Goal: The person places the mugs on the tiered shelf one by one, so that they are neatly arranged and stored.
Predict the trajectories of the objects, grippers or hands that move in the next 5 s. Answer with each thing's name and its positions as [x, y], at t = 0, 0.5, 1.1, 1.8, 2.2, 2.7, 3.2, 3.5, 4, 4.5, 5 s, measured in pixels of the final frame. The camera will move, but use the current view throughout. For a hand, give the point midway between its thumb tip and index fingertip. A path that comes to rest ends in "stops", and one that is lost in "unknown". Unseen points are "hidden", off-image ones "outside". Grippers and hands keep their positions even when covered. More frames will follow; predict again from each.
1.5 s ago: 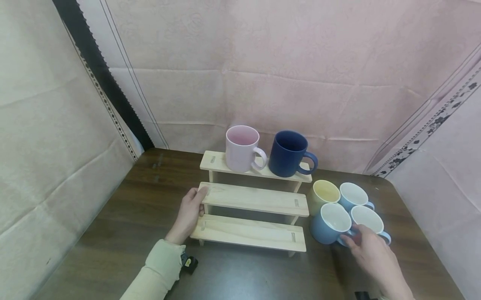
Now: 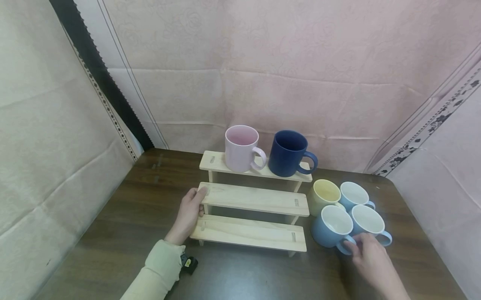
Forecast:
light blue mug: [333, 226] [331, 228] [332, 229] [331, 230] [333, 228] [337, 220] [337, 216] [331, 214] [332, 210] [327, 204] [303, 198]
right hand: [347, 244] [349, 242] [350, 243] [348, 243] [351, 241] [356, 237] [356, 233] [353, 230] [354, 225] [350, 218] [324, 212]

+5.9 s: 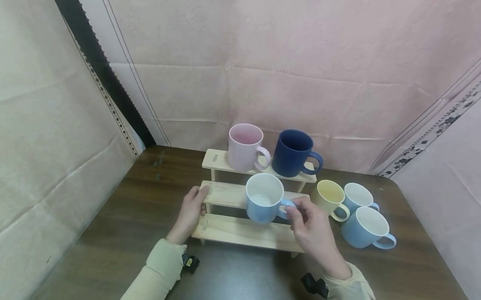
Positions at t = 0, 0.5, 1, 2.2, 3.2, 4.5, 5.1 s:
light blue mug: [265, 197] [250, 195] [244, 192] [241, 190] stops
right hand: [285, 209] [270, 205] [263, 202] [257, 200] [348, 208] [390, 233] [388, 238]

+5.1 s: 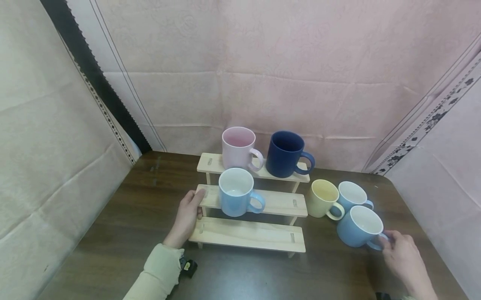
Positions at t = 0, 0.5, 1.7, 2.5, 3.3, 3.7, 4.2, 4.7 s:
light blue mug: [360, 227] [360, 227] [359, 228] [358, 228] [361, 225] [362, 222] [356, 216] [342, 209]
right hand: [383, 234] [379, 241] [375, 245] [376, 244] [382, 242] [384, 239] [378, 234] [362, 224]

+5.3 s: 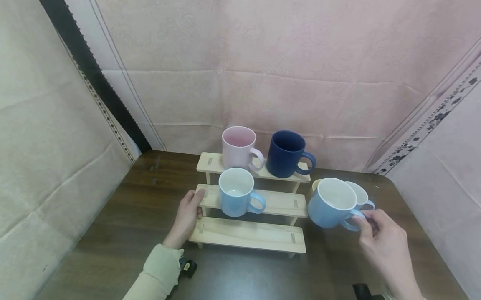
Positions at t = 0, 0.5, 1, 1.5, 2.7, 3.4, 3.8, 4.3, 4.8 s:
light blue mug: [332, 203] [313, 197] [293, 195] [288, 194] stops
yellow mug: [316, 185] [316, 185] [316, 185] [316, 185] [316, 185] [316, 185] [316, 185] [327, 200] [328, 200]
right hand: [354, 217] [334, 210] [314, 206] [306, 206] [338, 208] [339, 208] [336, 207] [333, 210] [336, 213]

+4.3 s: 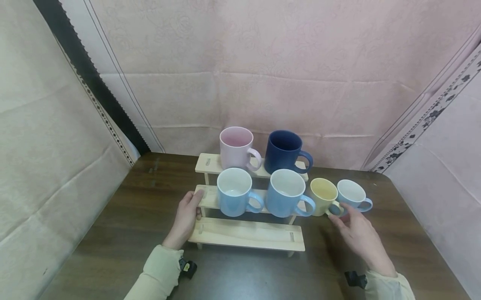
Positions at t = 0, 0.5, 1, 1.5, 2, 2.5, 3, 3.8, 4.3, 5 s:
yellow mug: [322, 197] [323, 197] [324, 198] [325, 200] [326, 202] [326, 205] [328, 210] [340, 215] [344, 217] [349, 220]
right hand: [331, 208] [334, 211] [334, 214] [333, 216] [334, 218] [335, 219] [342, 220] [360, 228] [364, 232] [371, 236]

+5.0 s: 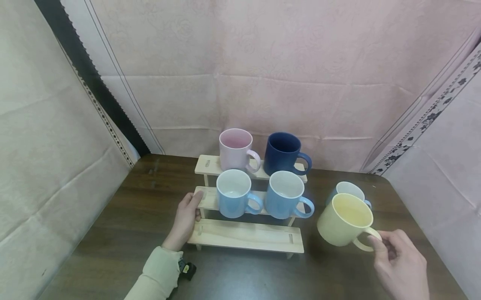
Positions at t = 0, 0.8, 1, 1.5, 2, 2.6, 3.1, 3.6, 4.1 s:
yellow mug: [345, 219] [332, 226] [327, 227] [296, 231] [261, 234] [239, 235] [230, 236] stops
right hand: [369, 237] [359, 241] [355, 242] [320, 243] [283, 243] [261, 243] [251, 245] [248, 246] [247, 247]

